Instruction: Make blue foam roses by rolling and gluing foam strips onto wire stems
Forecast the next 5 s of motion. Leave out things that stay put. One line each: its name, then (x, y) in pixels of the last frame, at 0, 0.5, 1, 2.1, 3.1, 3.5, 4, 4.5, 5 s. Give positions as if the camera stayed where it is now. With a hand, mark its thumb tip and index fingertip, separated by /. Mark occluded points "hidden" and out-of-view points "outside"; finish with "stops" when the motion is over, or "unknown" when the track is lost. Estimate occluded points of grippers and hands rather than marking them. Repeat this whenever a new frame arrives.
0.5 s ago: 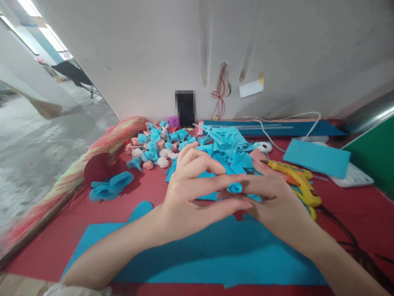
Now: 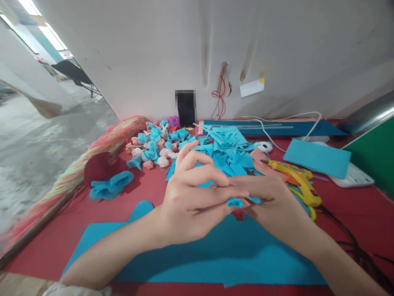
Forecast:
blue foam rose on wire stem: (235, 203) (243, 206) (242, 200) (216, 200) (227, 199) (225, 202) (235, 194) (242, 192) (238, 194)
left hand: (233, 190)/(244, 198) (236, 186)/(247, 190) (252, 206)/(247, 186) (206, 229)/(207, 224) (208, 226)/(211, 222) (208, 225)/(211, 216) (206, 224)/(204, 224) (215, 217)/(216, 208) (206, 209)/(216, 208)
right hand: (232, 193)/(230, 214) (234, 196)/(236, 215) (234, 191)/(233, 211) (211, 214)/(210, 216) (223, 215)/(219, 219) (220, 219)/(216, 225) (228, 210)/(222, 215) (236, 207)/(232, 216) (236, 212)/(228, 219)

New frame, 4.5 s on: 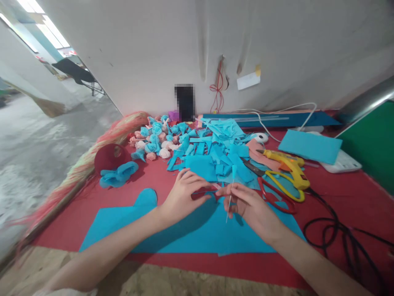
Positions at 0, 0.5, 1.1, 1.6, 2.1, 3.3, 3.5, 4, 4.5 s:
blue foam rose on wire stem: (234, 173) (231, 176) (225, 180) (221, 181) (259, 186) (259, 179) (258, 180) (259, 174) (267, 162)
blue foam petal: (210, 197) (210, 197) (210, 197) (208, 198) (202, 164) (241, 169) (243, 171) (245, 172) (235, 140)
left hand: (211, 197)/(213, 189) (204, 191)/(213, 191) (206, 201)/(207, 204) (202, 193)/(204, 197) (220, 161)/(227, 152) (248, 172)/(252, 182) (240, 171)/(260, 182) (255, 180)/(259, 177) (231, 147)/(243, 131)
right hand: (229, 186)/(225, 194) (229, 191)/(223, 197) (223, 195)/(217, 200) (219, 198)/(213, 202) (239, 197)/(234, 207) (255, 185)/(246, 188) (256, 184)/(248, 194) (259, 186)/(254, 189) (262, 181)/(253, 182)

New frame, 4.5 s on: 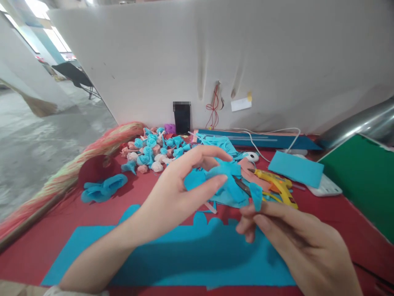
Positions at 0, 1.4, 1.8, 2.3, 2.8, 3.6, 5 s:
blue foam rose on wire stem: (256, 195) (257, 198) (275, 183) (263, 200) (253, 202) (250, 202) (241, 202)
blue foam petal: (227, 171) (235, 195) (246, 181) (246, 194) (246, 198) (241, 202) (243, 203)
left hand: (223, 177)/(235, 164) (241, 204)/(238, 202) (246, 192)/(257, 202) (236, 195)/(253, 199) (237, 202)/(247, 213) (247, 209)/(241, 213) (240, 206)/(230, 216)
right hand: (251, 214)/(243, 217) (248, 212)/(243, 218) (259, 203)/(254, 199) (248, 207)/(243, 217) (237, 207)/(228, 216) (243, 209)/(238, 218) (245, 213)/(249, 206)

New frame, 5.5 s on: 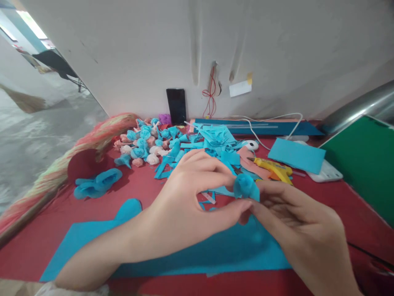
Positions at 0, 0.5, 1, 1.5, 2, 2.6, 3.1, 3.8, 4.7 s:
blue foam rose on wire stem: (246, 187) (251, 189) (251, 190) (251, 193) (249, 190) (247, 193) (247, 189) (242, 207) (245, 204)
blue foam petal: (247, 189) (252, 191) (254, 191) (253, 194) (249, 192) (248, 195) (248, 192) (245, 209) (246, 205)
left hand: (248, 200)/(241, 214) (248, 201)/(245, 215) (248, 200)/(257, 207) (251, 206)/(248, 214) (250, 205)/(247, 210) (238, 190)/(237, 215) (232, 196)/(257, 188) (253, 233)/(262, 210) (250, 224)/(262, 217)
right hand: (246, 199)/(250, 199) (245, 199)/(250, 200) (254, 198)/(264, 199) (255, 200)/(263, 205) (254, 188)/(251, 194) (255, 198)/(253, 203) (256, 200)/(255, 210) (253, 210)/(261, 226) (263, 217)/(265, 214)

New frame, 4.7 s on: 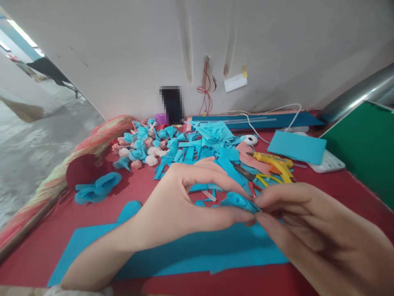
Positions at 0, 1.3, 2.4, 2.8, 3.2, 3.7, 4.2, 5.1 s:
blue foam rose on wire stem: (239, 201) (239, 201) (245, 193) (241, 191) (243, 188) (241, 185) (242, 182) (236, 172)
blue foam petal: (241, 203) (240, 202) (247, 195) (243, 192) (244, 190) (242, 187) (242, 183) (236, 172)
left hand: (245, 222)/(256, 215) (254, 221)/(254, 210) (262, 214)/(253, 199) (258, 208)/(254, 199) (253, 203)/(246, 197) (251, 197)/(239, 192) (252, 192)/(240, 195) (241, 175)/(227, 172)
right hand: (259, 214)/(259, 212) (263, 214)/(262, 208) (259, 206)/(257, 202) (257, 208)/(255, 211) (252, 201)/(253, 203) (253, 199)/(254, 200) (252, 196)/(255, 199) (284, 173)/(285, 171)

